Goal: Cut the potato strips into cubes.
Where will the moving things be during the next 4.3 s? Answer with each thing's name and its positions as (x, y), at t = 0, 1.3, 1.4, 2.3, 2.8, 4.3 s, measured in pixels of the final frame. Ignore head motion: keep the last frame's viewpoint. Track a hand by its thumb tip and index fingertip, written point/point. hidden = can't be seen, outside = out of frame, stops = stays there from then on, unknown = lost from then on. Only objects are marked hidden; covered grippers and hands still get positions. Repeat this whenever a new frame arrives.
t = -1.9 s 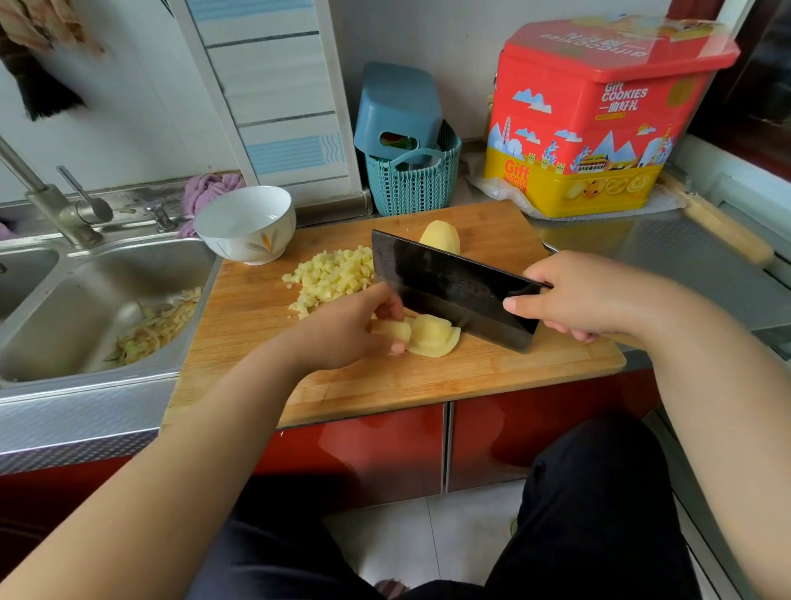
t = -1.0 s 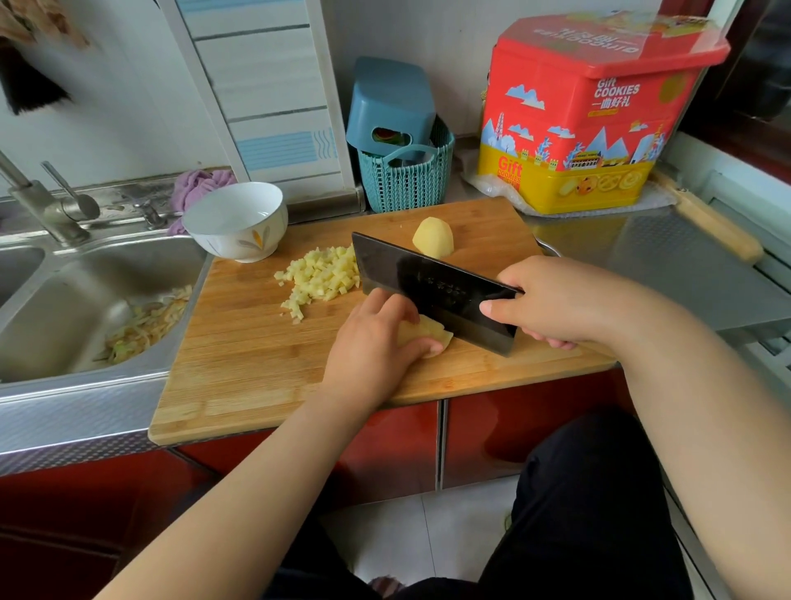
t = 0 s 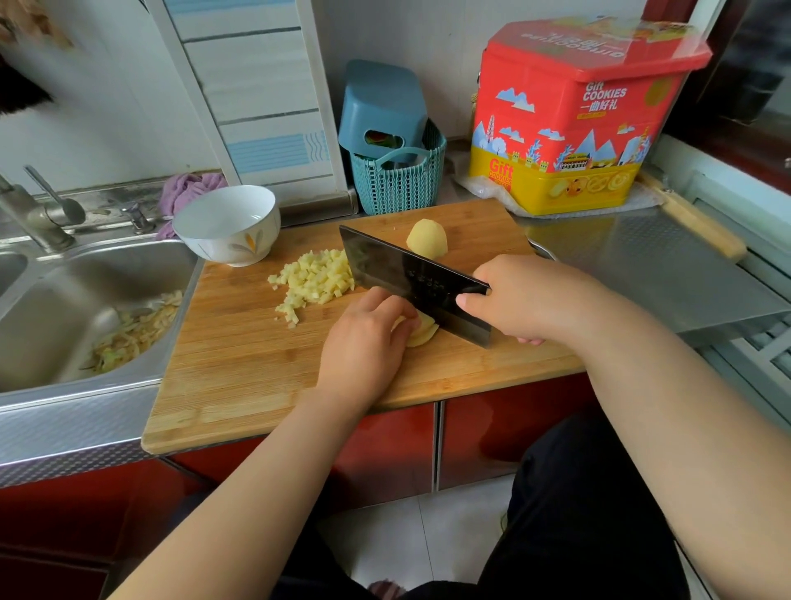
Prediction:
right hand: (456, 290)/(471, 304) (450, 287)/(472, 300) (451, 287)/(476, 300) (454, 285)/(478, 299) (462, 300)/(474, 295) (463, 301)/(486, 312)

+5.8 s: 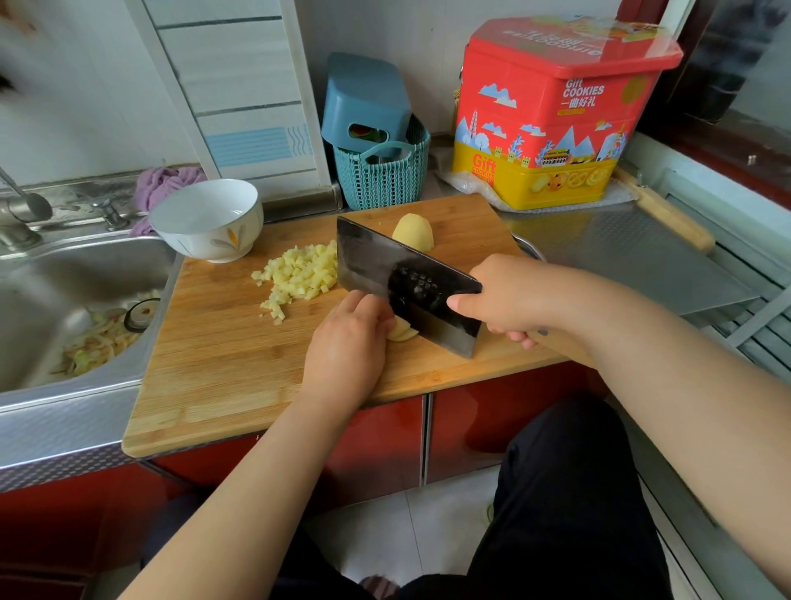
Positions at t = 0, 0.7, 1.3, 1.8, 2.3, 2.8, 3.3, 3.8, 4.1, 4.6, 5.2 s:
cleaver with wooden handle: (409, 286) (391, 282) (403, 289) (392, 280) (385, 293) (391, 291) (385, 293) (389, 295) (398, 285) (384, 304) (365, 345)
left hand: (385, 316)/(384, 318) (381, 321)/(386, 322) (377, 324)/(383, 325) (374, 329)/(380, 329) (372, 332)/(381, 330) (367, 336)/(377, 334) (367, 336)/(375, 333) (371, 332)/(377, 332) (376, 324)/(380, 324) (351, 213)/(354, 234) (383, 316)/(388, 329)
right hand: (447, 296)/(469, 309) (436, 290)/(467, 304) (444, 300)/(466, 308) (435, 287)/(450, 294) (431, 302)/(461, 307) (435, 302)/(458, 315) (428, 302)/(451, 304) (433, 311)/(459, 319) (437, 297)/(454, 304) (412, 315)/(448, 330) (398, 366)/(415, 343)

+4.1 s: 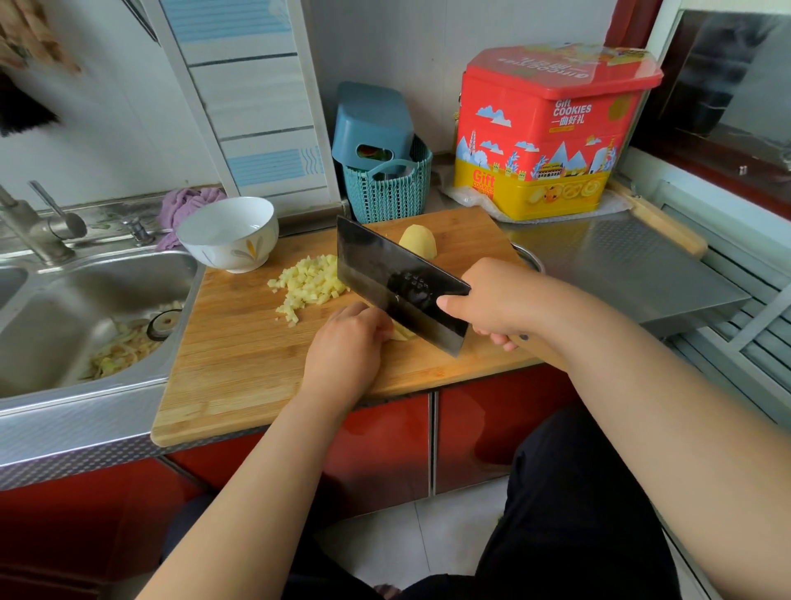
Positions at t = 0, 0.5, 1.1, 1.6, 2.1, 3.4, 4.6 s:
cleaver with wooden handle: (402, 286) (389, 301) (372, 337) (376, 332) (433, 242) (433, 249) (432, 273)
bunch of cut potato pieces: (399, 333) (394, 330) (407, 316) (419, 310) (402, 314) (416, 301) (415, 307)
left hand: (383, 324)/(387, 325) (359, 220)/(362, 239) (388, 314)/(394, 327) (417, 310)/(406, 320) (382, 274)/(385, 239) (426, 308)/(403, 281) (426, 328)/(407, 298)
right hand: (437, 296)/(454, 303) (414, 310)/(448, 325) (402, 355)/(418, 336) (402, 354)/(416, 333) (464, 253)/(472, 261) (469, 251)/(469, 254) (470, 269)/(470, 297)

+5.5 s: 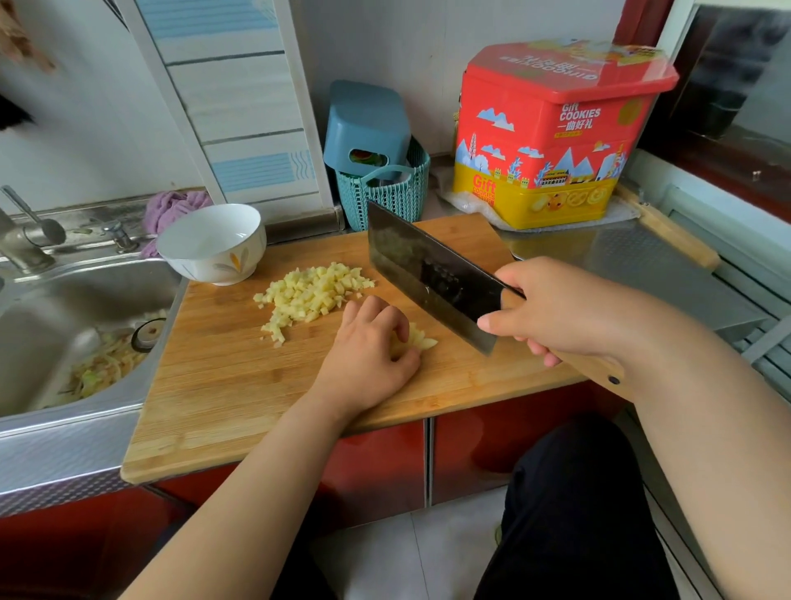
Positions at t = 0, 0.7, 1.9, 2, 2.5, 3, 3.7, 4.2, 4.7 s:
cleaver with wooden handle: (434, 276) (417, 293) (410, 299) (410, 303) (413, 308) (422, 288) (403, 309) (416, 306) (394, 311)
bunch of cut potato pieces: (413, 340) (410, 337) (405, 345) (406, 347) (401, 349) (406, 340) (403, 352) (403, 352) (397, 360)
left hand: (418, 349)/(402, 337) (419, 344)/(401, 331) (407, 344)/(395, 338) (406, 345)/(397, 338) (408, 346)/(398, 338) (405, 345)/(396, 336) (399, 342)/(394, 339) (398, 344)/(394, 342) (392, 345)/(388, 345)
right hand: (472, 320)/(471, 302) (465, 322)/(458, 308) (461, 331)/(470, 339) (461, 333)/(472, 340) (471, 338)/(483, 350) (478, 320)/(485, 330) (455, 340)/(470, 349) (470, 336)/(477, 340) (447, 339)/(458, 351)

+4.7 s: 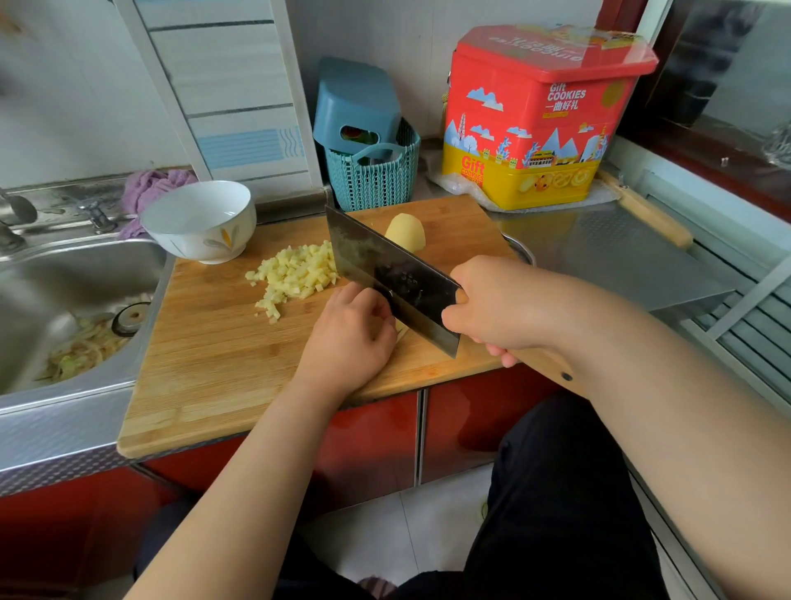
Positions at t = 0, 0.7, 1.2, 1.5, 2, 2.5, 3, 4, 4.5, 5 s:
cleaver with wooden handle: (394, 280) (403, 283) (389, 283) (385, 288) (394, 290) (385, 289) (389, 299) (379, 306) (388, 293) (394, 240)
bunch of cut potato pieces: (397, 329) (397, 328) (394, 339) (393, 341) (391, 343) (389, 346) hidden hidden (386, 348) (425, 326)
left hand: (389, 317)/(386, 317) (392, 321)/(387, 319) (384, 321)/(381, 322) (383, 323)/(381, 322) (383, 324)/(381, 322) (377, 326)/(374, 327) (378, 330)/(374, 327) (371, 338)/(366, 337) (365, 324)/(360, 325) (358, 308)/(342, 274)
right hand: (446, 306)/(458, 317) (460, 307)/(468, 315) (443, 313)/(452, 319) (435, 315)/(443, 319) (451, 314)/(464, 324) (438, 314)/(452, 325) (447, 327)/(459, 334) (434, 333)/(442, 331) (443, 321)/(451, 329) (432, 285)/(437, 289)

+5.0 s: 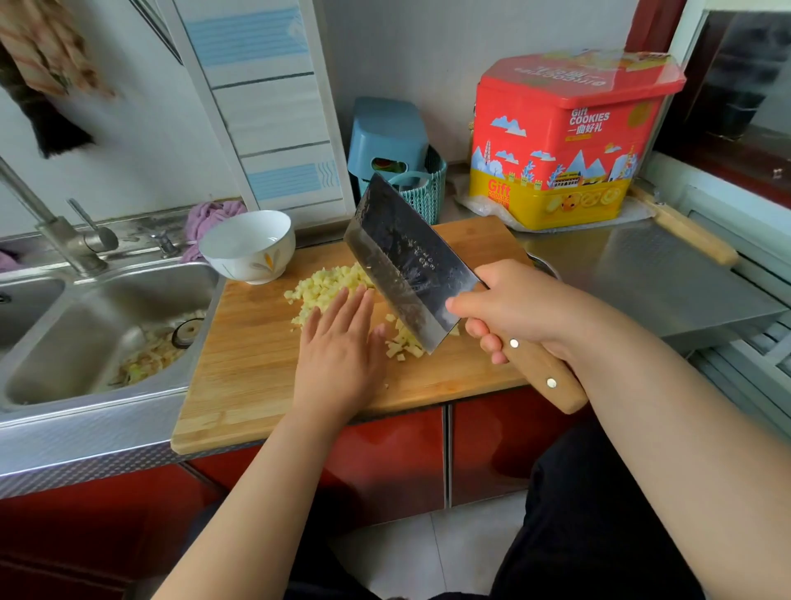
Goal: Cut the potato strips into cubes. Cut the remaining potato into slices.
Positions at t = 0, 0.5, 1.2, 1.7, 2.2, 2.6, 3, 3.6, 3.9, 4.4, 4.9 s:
cleaver with wooden handle: (412, 262) (419, 256) (425, 317) (446, 313) (464, 260) (511, 220) (550, 205) (482, 221) (402, 305) (407, 343) (382, 288)
peeled potato chunk: (431, 254) (431, 254) (431, 254) (431, 254) (431, 254) (431, 254) (433, 255) (327, 223) (231, 251) (242, 272) (245, 276)
left hand: (381, 325)/(368, 293) (368, 314)/(366, 299) (361, 295)/(407, 241) (347, 309)/(392, 270) (383, 288)/(383, 281) (417, 275)/(420, 237) (431, 276)/(439, 233) (352, 215)/(324, 223) (247, 235)/(240, 252) (258, 256)/(249, 270) (261, 261)/(254, 278)
right hand: (448, 303)/(452, 308) (456, 296)/(467, 308) (451, 348)/(483, 311) (490, 341)/(524, 305) (532, 281)/(535, 286) (538, 269)/(552, 294) (568, 261)/(576, 272) (513, 252)/(534, 269) (458, 307)/(475, 301) (457, 322)/(460, 317) (424, 265)/(437, 256)

